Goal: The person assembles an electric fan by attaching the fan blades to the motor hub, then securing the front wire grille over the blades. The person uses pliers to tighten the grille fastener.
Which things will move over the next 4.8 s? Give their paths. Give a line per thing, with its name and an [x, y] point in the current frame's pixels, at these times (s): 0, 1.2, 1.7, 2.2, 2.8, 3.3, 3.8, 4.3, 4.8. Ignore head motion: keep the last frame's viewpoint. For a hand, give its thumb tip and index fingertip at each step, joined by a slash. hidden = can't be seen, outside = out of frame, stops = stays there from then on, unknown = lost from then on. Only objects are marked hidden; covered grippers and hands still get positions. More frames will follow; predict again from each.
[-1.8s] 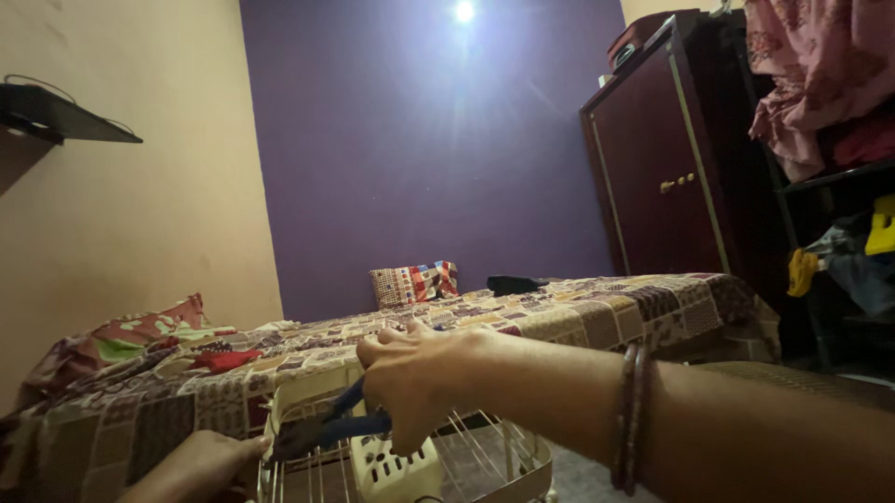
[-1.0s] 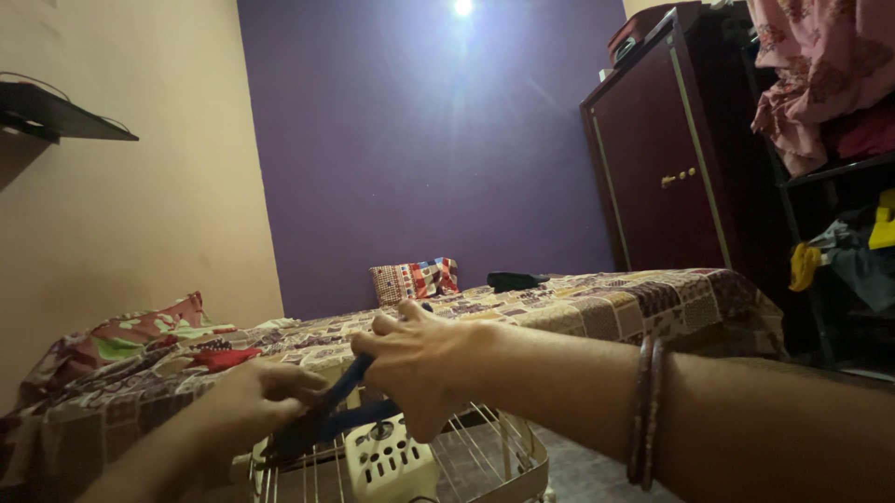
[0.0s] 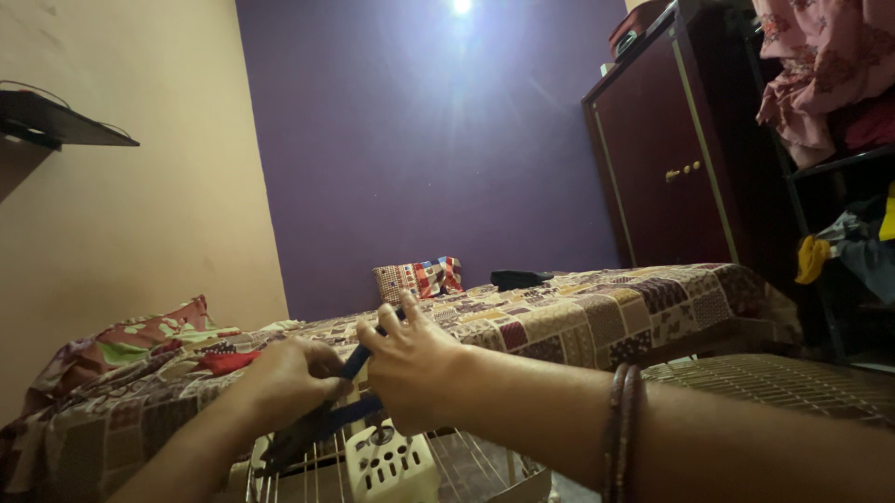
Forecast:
blue-handled pliers: [330, 411] [340, 428] [365, 428] [374, 423] [367, 429] [351, 444] [354, 449] [357, 455] [359, 393]
left hand: [351, 384]/[346, 376] [318, 443]/[335, 385] [370, 472]/[373, 434] [367, 463]/[366, 437] [364, 473]/[373, 446] [264, 453]/[228, 471] [244, 466]/[219, 475] [235, 469]/[224, 470] [323, 432]/[345, 384]
right hand: [407, 407]/[396, 370] [412, 442]/[372, 359] [414, 453]/[400, 377] [395, 427]/[422, 409] [367, 392]/[396, 461] [379, 441]/[404, 462] [433, 462]/[405, 449] [424, 429]/[412, 405] [420, 381]/[413, 364]

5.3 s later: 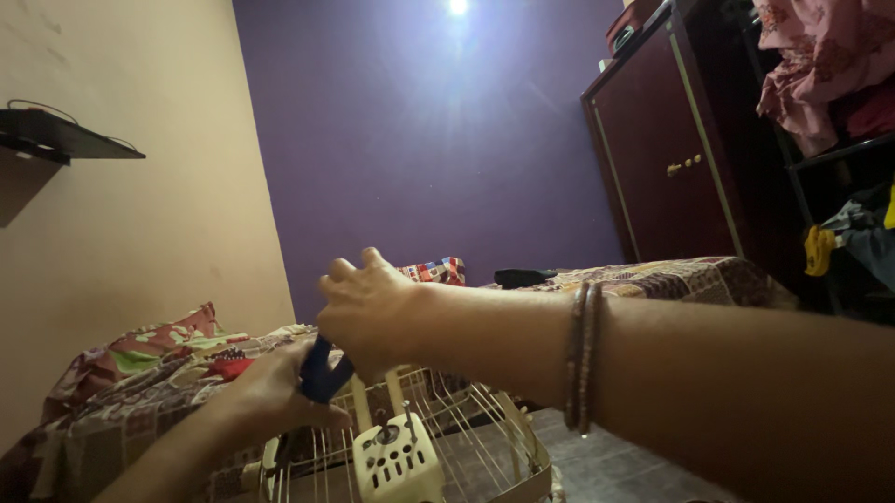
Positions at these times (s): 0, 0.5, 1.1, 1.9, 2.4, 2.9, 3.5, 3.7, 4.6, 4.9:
blue-handled pliers: [322, 380] [309, 383] [293, 365] [308, 367] [306, 355] [298, 363] [295, 374] [290, 372] [273, 356] [248, 440]
left hand: [354, 426]/[336, 366] [353, 414]/[329, 360] [325, 392]/[317, 347] [295, 359]/[301, 363] [277, 440]/[258, 455] [276, 444]/[271, 452] [273, 447]/[265, 464] [275, 445]/[271, 464] [279, 439]/[273, 455] [294, 431]/[286, 438]
right hand: [377, 377]/[357, 338] [361, 376]/[340, 331] [306, 364]/[286, 279] [304, 256]/[286, 296] [314, 238]/[293, 267] [304, 249]/[283, 276] [288, 265]/[298, 281] [279, 276]/[284, 287] [242, 346]/[254, 310] [177, 470]/[226, 375]

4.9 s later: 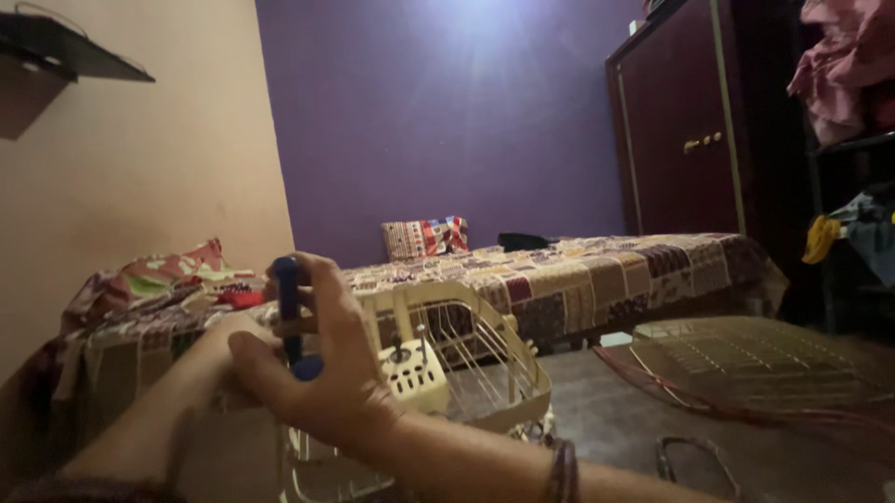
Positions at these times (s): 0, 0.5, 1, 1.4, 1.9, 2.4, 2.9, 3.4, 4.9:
blue-handled pliers: [294, 335] [345, 456] [310, 294] [337, 352] [375, 224] [370, 264] [382, 262] [401, 295] [576, 468]
cream fan body with motor and rear grille: [411, 377] [415, 378] [418, 376] [420, 369] [411, 375] [411, 394] [409, 388] [413, 381] [384, 392]
left hand: [313, 352]/[305, 358] [299, 352]/[297, 353] [290, 357]/[287, 362] [294, 354]/[281, 366] [296, 372]/[291, 351] [317, 343]/[313, 343] [310, 341]/[311, 348] [305, 357]/[303, 357] [505, 360]/[491, 371]
right hand: [236, 350]/[273, 278] [329, 497]/[331, 437] [306, 269]/[313, 237] [354, 367]/[326, 322] [352, 235]/[342, 214] [353, 271]/[334, 252] [365, 257]/[352, 241] [392, 230]/[377, 219] [572, 488]/[552, 448]

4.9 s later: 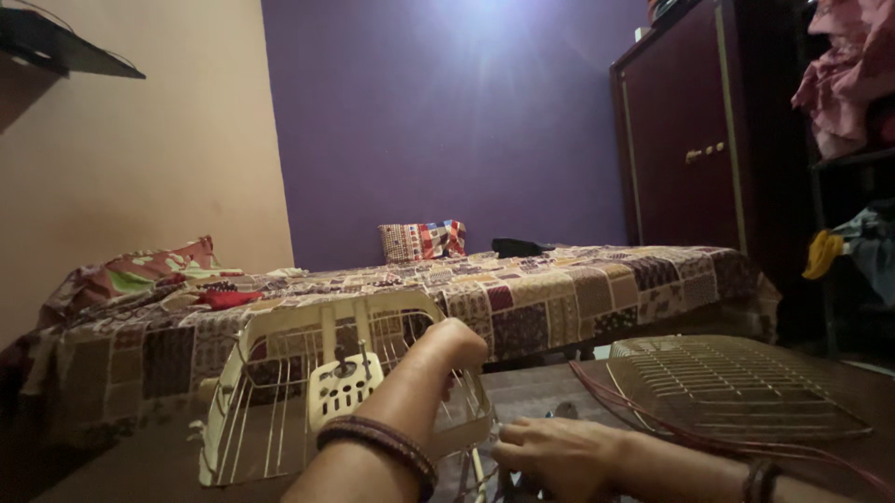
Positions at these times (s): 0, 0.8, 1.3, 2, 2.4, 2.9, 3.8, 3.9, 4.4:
blue-handled pliers: [529, 482] [567, 448] stops
cream fan body with motor and rear grille: [345, 395] [329, 385] [326, 378] [318, 377] [322, 380] [322, 378] [319, 380] stops
long thin screwdriver: hidden [489, 427] [538, 372] [567, 338] [540, 340] stops
left hand: [474, 367]/[460, 377] [455, 376]/[457, 377] [427, 380]/[432, 359] [421, 361]/[407, 369] [428, 363]/[426, 373] [429, 356]/[419, 345] [433, 349]/[425, 352] stops
right hand: [528, 502]/[511, 460] [496, 443]/[488, 440] [564, 346]/[553, 342] [572, 336]/[575, 352] [567, 340]/[561, 348] [568, 341]/[557, 341] [568, 341]/[557, 342] [569, 340]/[555, 337] [577, 345]/[563, 336]

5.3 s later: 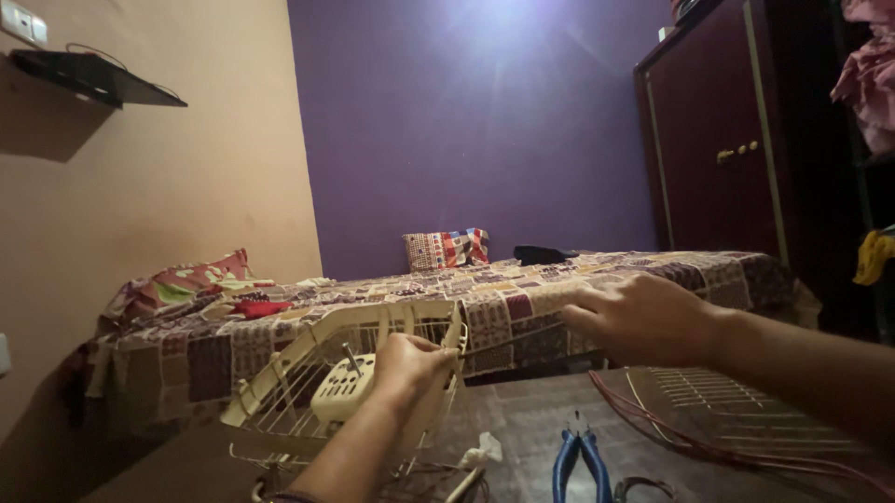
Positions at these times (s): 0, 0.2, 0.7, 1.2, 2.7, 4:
cream fan body with motor and rear grille: [347, 388] [349, 386] [346, 390] [346, 388] [366, 386] [392, 385]
long thin screwdriver: [551, 327] [554, 348] [542, 323] [548, 331] [413, 382] [357, 455]
left hand: [453, 355]/[443, 354] [453, 351]/[444, 354] [450, 356]/[441, 355] [449, 352]/[440, 354] [296, 352]/[271, 349] [276, 394]/[296, 376]
right hand: [582, 320]/[576, 312] [581, 351]/[591, 358] [576, 320]/[563, 306] [579, 329]/[574, 324] [421, 389]/[434, 372] [393, 460]/[389, 447]

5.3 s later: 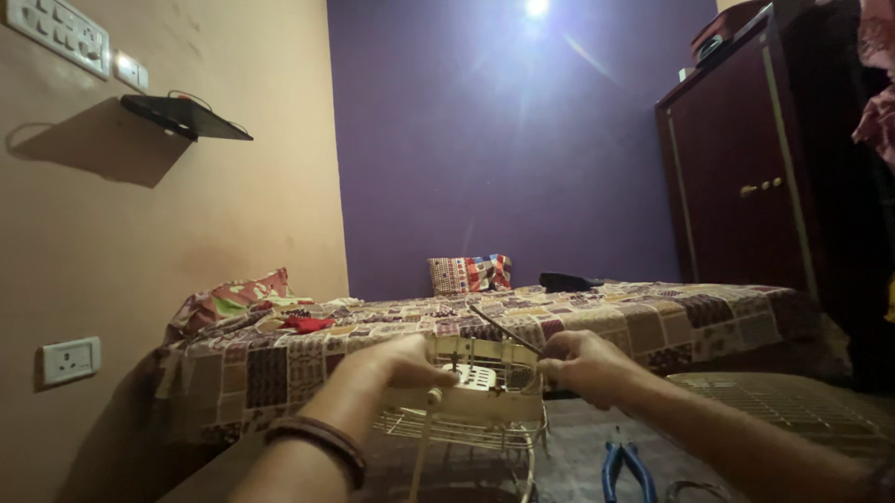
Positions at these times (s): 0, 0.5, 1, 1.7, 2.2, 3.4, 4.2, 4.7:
cream fan body with motor and rear grille: [461, 391] [458, 376] [476, 385] [471, 388] [464, 380] [444, 386] [471, 382] [466, 383]
long thin screwdriver: [529, 345] [517, 341] [505, 363] [551, 391] [534, 391] [465, 345] [516, 400] [527, 397]
left hand: [458, 393]/[433, 390] [447, 401]/[439, 381] [478, 400]/[466, 392] [461, 389]/[466, 380] [460, 384]/[459, 374] [467, 377]/[460, 382] [475, 372]/[463, 377] [474, 374]/[462, 383]
right hand: [546, 371]/[545, 366] [545, 345]/[537, 343] [524, 381]/[524, 380] [597, 396]/[568, 390] [587, 388]/[545, 387] [486, 425]/[485, 394] [553, 420]/[546, 416] [547, 426]/[560, 440]

